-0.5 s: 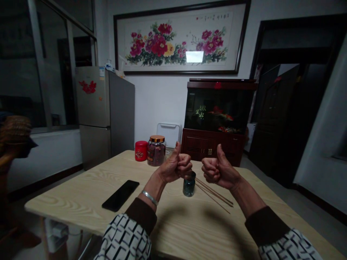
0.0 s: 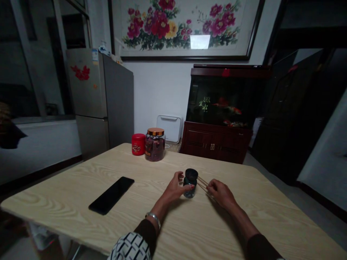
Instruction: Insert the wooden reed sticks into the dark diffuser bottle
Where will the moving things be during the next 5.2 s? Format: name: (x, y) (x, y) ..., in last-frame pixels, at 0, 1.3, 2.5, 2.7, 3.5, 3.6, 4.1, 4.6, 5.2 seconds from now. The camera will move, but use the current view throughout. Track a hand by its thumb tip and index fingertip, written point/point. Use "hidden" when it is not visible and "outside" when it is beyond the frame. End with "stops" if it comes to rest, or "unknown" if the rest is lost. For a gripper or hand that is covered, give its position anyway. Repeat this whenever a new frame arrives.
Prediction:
round dark bottle cap: (191, 174) (189, 177) (189, 177) (189, 176) (191, 217) (188, 218) stops
wooden reed stick: (217, 203) (217, 203) (217, 203) (217, 203) (217, 203) (217, 203) (217, 203) (206, 180) (214, 163)
left hand: (192, 186)/(185, 174) (192, 196)/(189, 183) (192, 197)/(189, 183) (191, 197)/(190, 184) (194, 197)/(191, 182) stops
right hand: (209, 187)/(210, 189) (190, 188)/(181, 172) (189, 190)/(181, 168) (188, 186)/(186, 174) (190, 228)/(194, 213) (190, 223)/(194, 207) (215, 195)/(214, 197) (211, 186)/(210, 187) (211, 167)/(210, 165)

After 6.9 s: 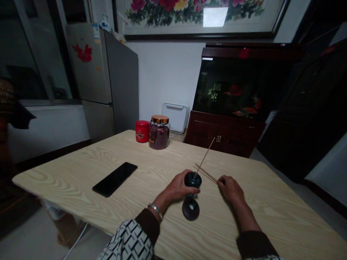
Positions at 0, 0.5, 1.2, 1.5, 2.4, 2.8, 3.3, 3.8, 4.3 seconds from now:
wooden reed stick: hidden (216, 181) (229, 157) (230, 166) (225, 154) (212, 154) (209, 151) stops
right hand: (220, 182)/(219, 183) (220, 183)/(219, 184) (226, 168)/(227, 167) (230, 166)/(231, 166) (213, 164)/(214, 164) (202, 168)/(204, 168) (214, 168)/(214, 169) (218, 183)/(218, 185) (217, 183)/(217, 184)

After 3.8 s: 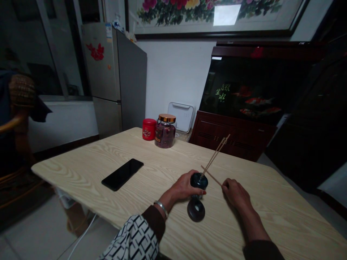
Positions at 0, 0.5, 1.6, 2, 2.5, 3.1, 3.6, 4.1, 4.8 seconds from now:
wooden reed stick: hidden (222, 185) (244, 161) (241, 158) (211, 153) (214, 153) (214, 153) hidden hidden
wooden reed stick: hidden hidden hidden hidden hidden (221, 184) (221, 178) (233, 170) (241, 163)
right hand: (225, 186)/(224, 188) (224, 186)/(223, 187) (231, 165)/(232, 166) (225, 166)/(226, 164) (205, 172)/(205, 171) (224, 186)/(223, 188) (224, 180)/(224, 183) (234, 171)/(235, 170) (231, 167)/(233, 168)

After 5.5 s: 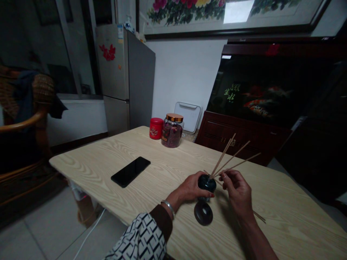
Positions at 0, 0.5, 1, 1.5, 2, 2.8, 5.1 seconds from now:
wooden reed stick: (236, 165) (230, 162) hidden hidden hidden hidden hidden
wooden reed stick: hidden hidden hidden (228, 191) (244, 167) (259, 168) hidden
wooden reed stick: hidden hidden hidden hidden (234, 198) (234, 198) (229, 181)
right hand: (224, 174)/(223, 174) (229, 177)/(228, 177) (232, 192)/(231, 194) (231, 190)/(228, 190) (243, 175)/(242, 173) (251, 171)/(253, 170) (232, 184)/(233, 186)

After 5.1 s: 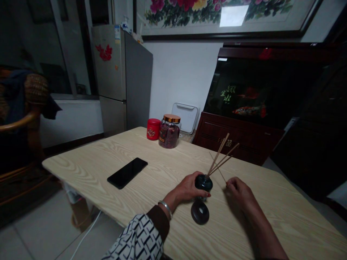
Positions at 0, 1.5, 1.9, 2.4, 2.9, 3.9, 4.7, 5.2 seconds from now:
dark glass diffuser bottle: (203, 186) (203, 187) (203, 185) (205, 174) (206, 167) stops
wooden reed stick: (225, 181) (217, 156) hidden hidden hidden hidden hidden hidden
bunch of wooden reed sticks: (220, 157) (220, 157) (220, 157) (216, 147) (218, 142) stops
left hand: (210, 198)/(206, 178) (210, 197)/(205, 178) (207, 197)/(206, 177) (202, 188)/(198, 169) (200, 181)/(199, 178) (217, 120)/(215, 93) (207, 147)/(207, 125) (194, 176)/(195, 171)
right hand: (228, 183)/(228, 185) (211, 171)/(210, 171) (206, 182)/(210, 171) (204, 171)/(207, 164) (211, 168)/(212, 168) (295, 121)/(287, 90) (268, 153)/(259, 127) (205, 163)/(211, 158)

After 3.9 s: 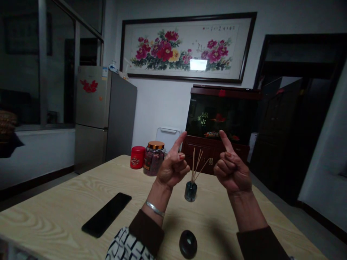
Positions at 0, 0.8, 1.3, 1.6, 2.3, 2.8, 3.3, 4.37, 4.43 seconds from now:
dark glass diffuser bottle: (191, 191) (191, 191) (191, 190) (189, 198) (186, 205) stops
round dark bottle cap: (188, 244) (188, 244) (188, 244) (188, 244) (188, 244) (189, 242) (192, 184) (189, 192) (190, 192)
bunch of wooden reed sticks: (197, 165) (197, 165) (197, 164) (196, 170) (204, 179) (195, 210) stops
left hand: (185, 158)/(185, 135) (183, 175)/(184, 155) (180, 203)/(181, 197) (186, 211)/(181, 190) (192, 216)/(188, 198) stops
right hand: (226, 155)/(222, 134) (221, 175)/(217, 155) (189, 187)/(194, 181) (186, 194)/(189, 188) (212, 188)/(214, 192) (193, 249)/(188, 224) (191, 186)/(195, 180) (188, 195)/(190, 178) (187, 196)/(190, 177)

